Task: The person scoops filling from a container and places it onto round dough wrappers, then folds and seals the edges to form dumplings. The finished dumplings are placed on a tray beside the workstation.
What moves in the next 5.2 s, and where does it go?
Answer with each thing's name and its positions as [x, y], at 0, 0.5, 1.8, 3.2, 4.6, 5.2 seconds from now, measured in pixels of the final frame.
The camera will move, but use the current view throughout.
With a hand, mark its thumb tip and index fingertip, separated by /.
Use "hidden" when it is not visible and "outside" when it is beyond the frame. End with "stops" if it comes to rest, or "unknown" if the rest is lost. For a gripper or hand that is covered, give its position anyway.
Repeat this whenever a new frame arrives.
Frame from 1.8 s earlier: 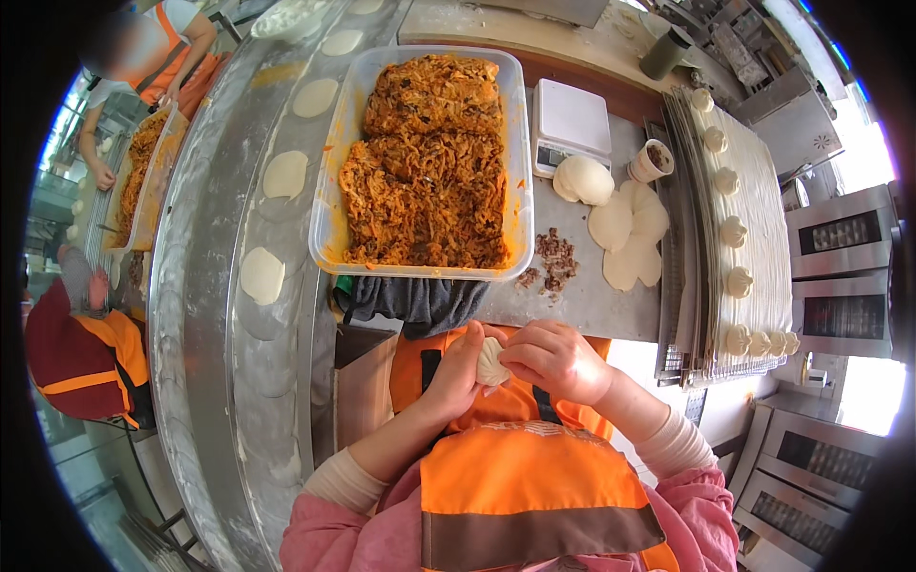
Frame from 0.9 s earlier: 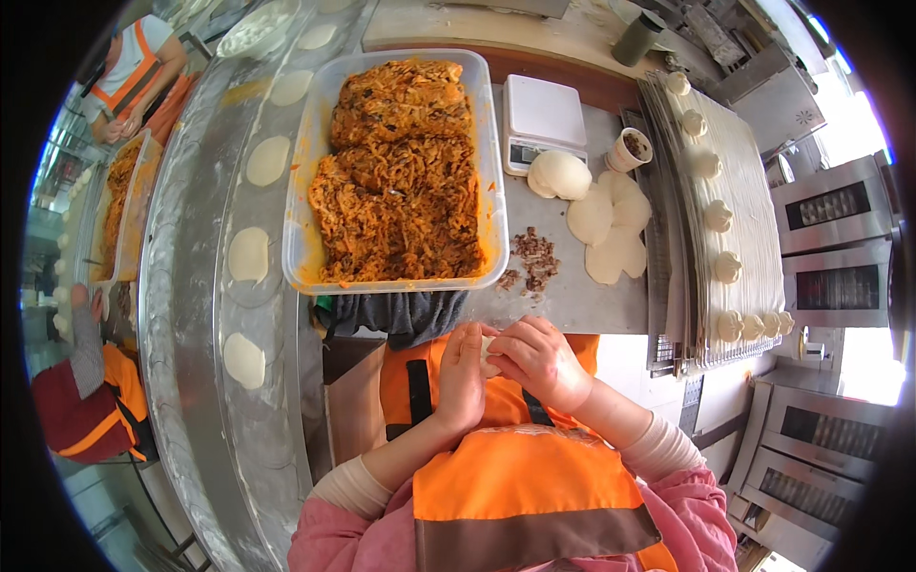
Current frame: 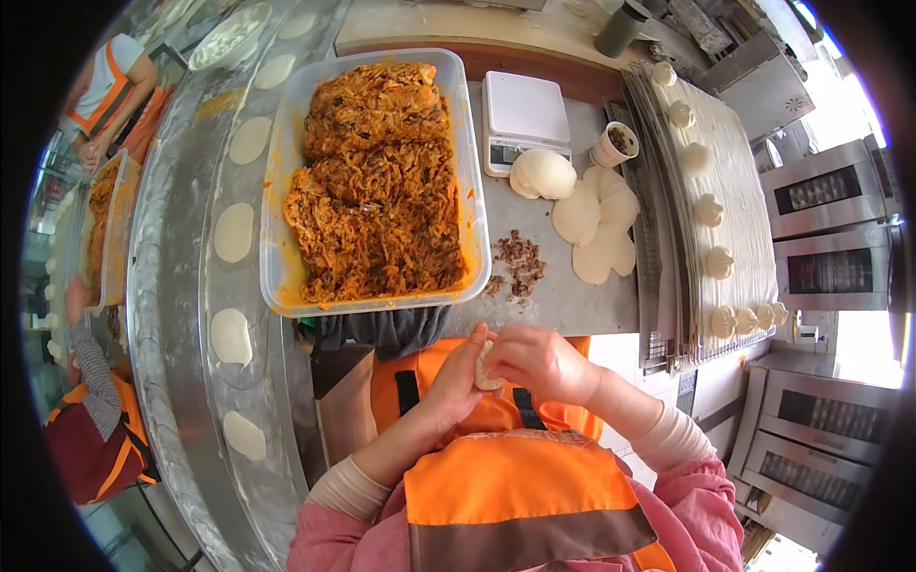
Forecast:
pleated white dumpling: [487, 366] [490, 354] [505, 342] hidden [745, 268] [745, 268]
round dough wrapper: hidden hidden hidden hidden [537, 335] [406, 375]
left hand: [470, 321]/[502, 343] [473, 315]/[495, 336] [481, 308]/[514, 321] [508, 307]/[543, 325] [539, 338]/[531, 309] [428, 360]/[427, 344]
right hand: [497, 371]/[494, 361] [501, 271]/[499, 264] [523, 357]/[525, 341] [730, 260]/[749, 234] [553, 325]/[551, 304] [376, 372]/[361, 367]

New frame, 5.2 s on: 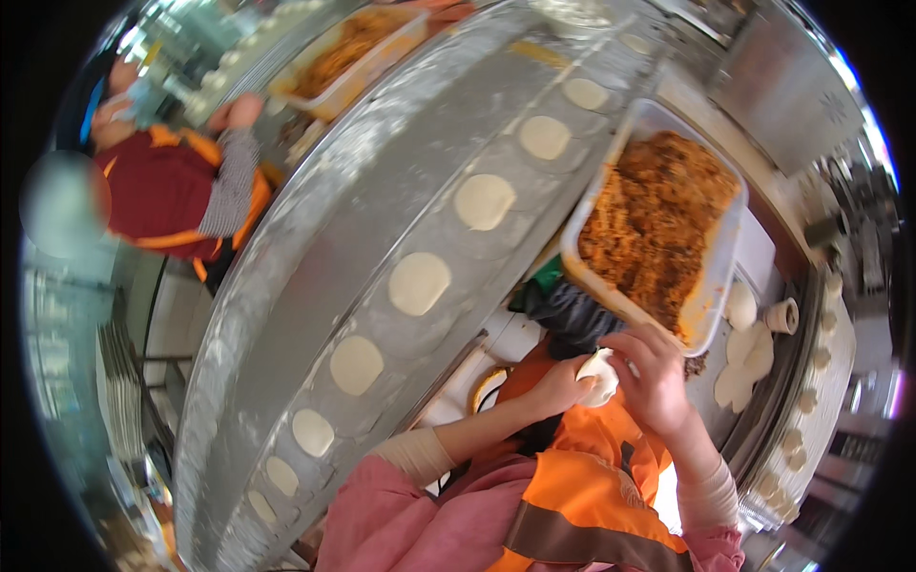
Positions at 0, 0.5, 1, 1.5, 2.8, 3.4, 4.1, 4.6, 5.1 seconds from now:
round dough wrapper: [598, 378] [554, 345] [563, 360] [572, 375] [554, 368] [538, 359] [570, 385] [597, 395] [613, 385]
stack of dough wrappers: [356, 365] [332, 391] [363, 343] [414, 284] [502, 194] [496, 264] [757, 256] [759, 264] [760, 271]
stack of dough wrappers: hidden hidden hidden hidden [648, 89] [648, 89] [648, 89] [648, 89] [526, 167]
left hand: [601, 378]/[605, 366] [565, 357]/[574, 364] [578, 352]/[589, 350] [574, 359]/[580, 352] [554, 361]/[560, 352] [534, 349]/[544, 343] [576, 360]/[576, 364] [613, 389]/[618, 390] [623, 385]/[629, 380]
right hand: [608, 360]/[609, 348] [355, 388]/[347, 362] [387, 345]/[386, 312] [432, 283]/[438, 250] [489, 196]/[516, 184] [493, 275]/[496, 206] [769, 252]/[761, 249] [686, 106]/[679, 92] [529, 186]/[545, 162]

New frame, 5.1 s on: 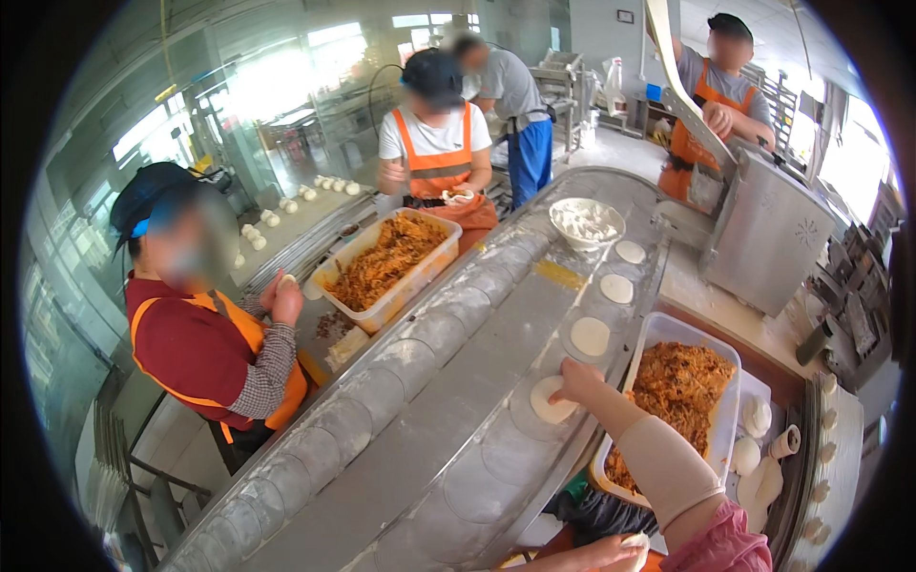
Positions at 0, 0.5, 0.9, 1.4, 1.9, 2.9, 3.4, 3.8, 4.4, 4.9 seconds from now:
round dough wrapper: [633, 551] [626, 555] [623, 563] [625, 555] [628, 560] [636, 570] [636, 568] [657, 552] [658, 536] [658, 535]
stack of dough wrappers: [552, 399] [577, 360] [562, 376] [605, 296] [601, 305] [748, 390] stops
left hand: [642, 548]/[647, 543] [639, 547]/[640, 541] [634, 555]/[635, 547] [628, 544]/[632, 536] [631, 534]/[633, 527] [642, 559]/[640, 557] [640, 558]/[639, 555] [663, 542]/[662, 536] [671, 526]/[674, 522] [672, 527]/[675, 521]
right hand: [550, 405]/[562, 379] [573, 369]/[579, 346] [561, 382]/[564, 359] [599, 309]/[600, 297] [597, 311]/[608, 300] [752, 384]/[754, 382] [708, 467]/[711, 437] [692, 466]/[691, 463] [687, 489]/[685, 482] [698, 446]/[697, 440]

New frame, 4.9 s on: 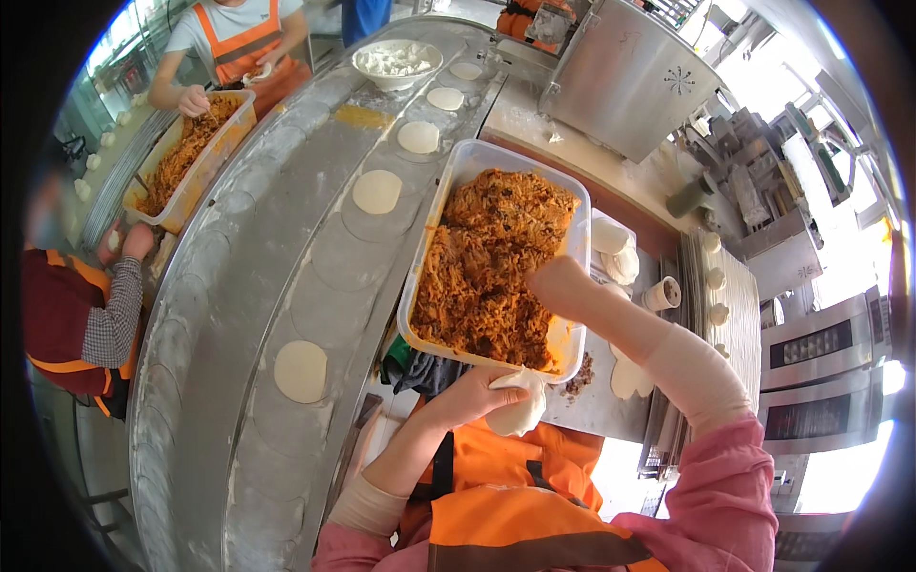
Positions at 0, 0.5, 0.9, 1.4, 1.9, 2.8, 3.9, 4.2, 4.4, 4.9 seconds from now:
right hand: [552, 294]/[549, 287] [599, 272]/[593, 270] [584, 363]/[580, 361] [577, 323]/[575, 322] [528, 303]/[527, 300] [538, 279]/[534, 277] [526, 258]/[521, 255] [544, 296]/[542, 289] [583, 341]/[580, 334] [582, 294]/[581, 291]

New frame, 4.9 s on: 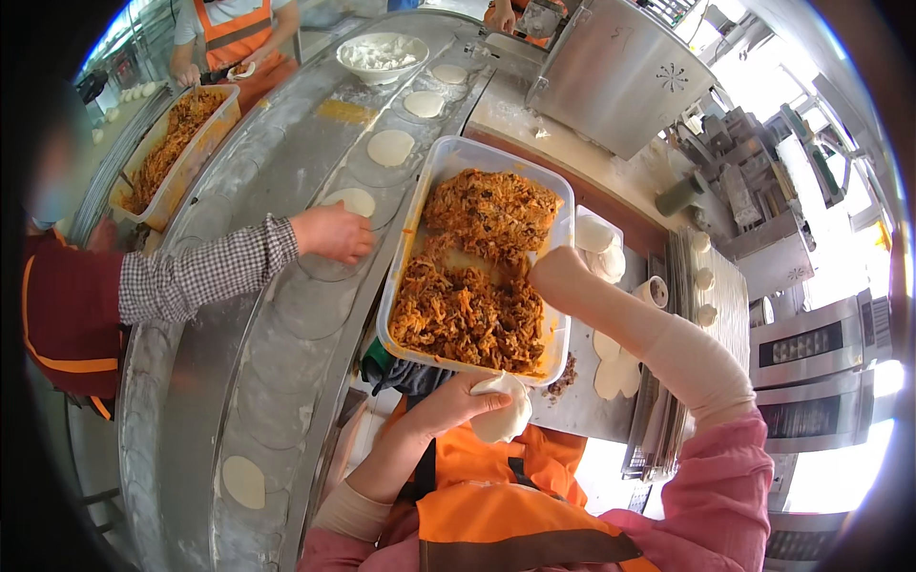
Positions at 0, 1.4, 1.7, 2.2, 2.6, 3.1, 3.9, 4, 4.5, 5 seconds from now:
round dough wrapper: [499, 409] [496, 433] [497, 419] [511, 382] [499, 389] [506, 394] [488, 366] [482, 371] [499, 399] [493, 418]
metal fork: hidden [565, 355] [571, 348] [570, 320] [573, 339] [564, 335] [531, 397] [533, 367] [549, 370] [567, 346]
left hand: [507, 398]/[513, 389] [497, 428]/[501, 417] [499, 416]/[500, 400] [501, 371]/[511, 358] [503, 388]/[505, 371] [494, 383]/[514, 372] [492, 369]/[497, 350] [486, 372]/[489, 351] [490, 381]/[506, 372] [501, 416]/[498, 400]
right hand: [561, 293]/[559, 289] [587, 360]/[581, 362] [601, 333]/[574, 348] [577, 284]/[572, 319] [597, 300]/[586, 330] [593, 283]/[579, 318] [576, 423]/[565, 424] [603, 401]/[590, 406] [595, 319]/[582, 343] [572, 361]/[574, 362]

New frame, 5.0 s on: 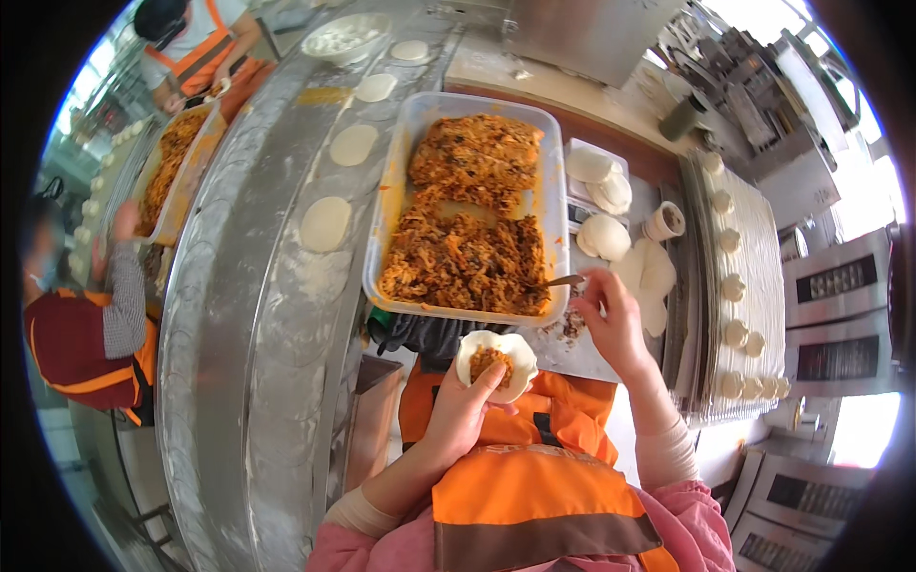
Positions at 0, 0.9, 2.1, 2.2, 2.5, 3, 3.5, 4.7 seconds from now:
round dough wrapper: [495, 366] [526, 410] [523, 404] [519, 398] [517, 407] [515, 395] [519, 388] [503, 392]
left hand: [500, 363]/[501, 347] [530, 404]/[529, 398] [519, 390]/[530, 376] [516, 387]/[529, 374] [517, 396]/[528, 385] [509, 399]/[514, 370] [525, 389]/[533, 365] [482, 354]/[515, 374]
right hand: [579, 300]/[582, 301] [545, 402]/[550, 390] [541, 400]/[544, 384] [539, 393]/[539, 377] [534, 399]/[534, 388] [527, 391]/[525, 381] [541, 384]/[540, 375] [519, 390]/[517, 379]

